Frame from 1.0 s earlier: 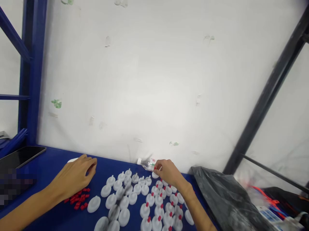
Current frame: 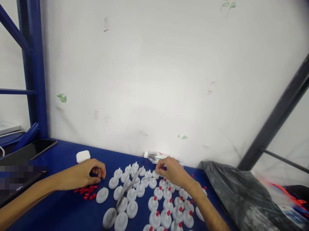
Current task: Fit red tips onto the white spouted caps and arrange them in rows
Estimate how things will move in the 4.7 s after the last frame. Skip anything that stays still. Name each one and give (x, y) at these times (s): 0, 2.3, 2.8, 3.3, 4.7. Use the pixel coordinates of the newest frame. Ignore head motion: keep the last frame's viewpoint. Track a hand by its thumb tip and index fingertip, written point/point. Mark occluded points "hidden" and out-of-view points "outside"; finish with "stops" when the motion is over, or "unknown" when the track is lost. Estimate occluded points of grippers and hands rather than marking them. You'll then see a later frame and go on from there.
white spouted cap: (155, 174) (127, 184) (122, 190) (142, 163) (159, 166)
left hand: (100, 180)/(101, 180) (117, 177)/(111, 197) unknown
right hand: (157, 170)/(157, 172) (120, 198)/(122, 184) (119, 200)/(120, 190) (143, 164)/(139, 159) (157, 166)/(153, 162)

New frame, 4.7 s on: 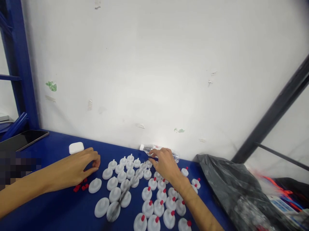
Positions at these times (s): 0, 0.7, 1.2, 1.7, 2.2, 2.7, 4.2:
white spouted cap: (148, 164) (145, 165) (130, 177) (127, 175) (127, 171) (118, 178) (149, 173)
small red tip: hidden hidden hidden hidden (117, 171) hidden (151, 168)
left hand: (97, 161)/(94, 169) (111, 164)/(114, 167) (116, 182)/(122, 183) (114, 177)/(122, 178) (116, 170)/(119, 173) (105, 175)/(106, 191) unknown
right hand: (152, 159)/(148, 155) (144, 162)/(146, 164) (126, 180)/(119, 180) (123, 182)/(119, 170) (125, 177)/(119, 163) (108, 188)/(108, 170) (150, 172)/(149, 171)

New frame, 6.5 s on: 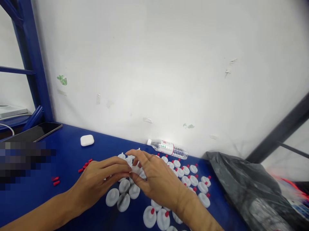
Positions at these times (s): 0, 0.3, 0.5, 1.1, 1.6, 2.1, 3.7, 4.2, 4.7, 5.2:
white spouted cap: (133, 165) (133, 166) (135, 169) (133, 167) (123, 173) (151, 151) hidden hidden hidden hidden
white spouted cap: (147, 168) (147, 168) (147, 168) (147, 168) (147, 168) (147, 168) (152, 160) (140, 171) (138, 171) hidden
small red tip: hidden hidden hidden (129, 173) (142, 157) (151, 145) hidden hidden hidden hidden
left hand: (124, 173)/(132, 172) (125, 176)/(131, 174) (126, 177)/(132, 176) (133, 175)/(124, 161) (131, 190)/(137, 170) (118, 150)/(120, 151) (111, 155)/(110, 159) (124, 169)/(133, 169) (130, 174)/(129, 153) (130, 182)/(139, 167)
right hand: (132, 176)/(124, 156) (131, 178)/(122, 159) (131, 178)/(121, 160) (133, 168)/(118, 160) (127, 175)/(113, 182) (149, 149)/(148, 150) (151, 155)/(151, 156) (131, 173)/(131, 171) (127, 172)/(127, 171) (130, 175)/(116, 181)

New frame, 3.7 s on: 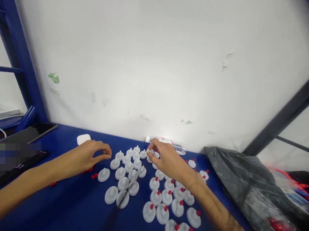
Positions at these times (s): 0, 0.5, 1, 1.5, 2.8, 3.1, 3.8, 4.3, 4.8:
white spouted cap: (150, 157) (138, 168) (136, 168) hidden hidden hidden hidden hidden hidden
white spouted cap: (142, 171) (142, 171) (142, 171) (142, 171) (142, 171) (147, 162) (137, 168) (133, 169) (138, 170)
left hand: (109, 154)/(108, 157) (122, 167)/(131, 166) (128, 172)/(127, 151) (128, 180)/(137, 165) unknown
right hand: (150, 153)/(149, 153) (129, 171)/(129, 168) (125, 170)/(125, 169) (127, 172)/(113, 179) (144, 169)/(143, 164) (147, 160)/(146, 161) (133, 172)/(128, 171) (129, 173)/(124, 176) (123, 178)/(109, 186)

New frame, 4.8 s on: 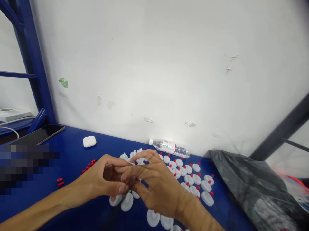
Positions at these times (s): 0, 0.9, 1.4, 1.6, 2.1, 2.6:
white spouted cap: (143, 172) (150, 173) (148, 177) (148, 177) hidden hidden
white spouted cap: (136, 193) (136, 193) (136, 193) (138, 191) (143, 170) (142, 171)
small red tip: hidden hidden hidden (115, 155) (123, 163) (134, 174)
right hand: (128, 180)/(115, 187) (147, 170)/(148, 170) (144, 180)/(143, 173) (136, 197)/(137, 190) (137, 174)/(134, 173) (134, 174)/(131, 172)

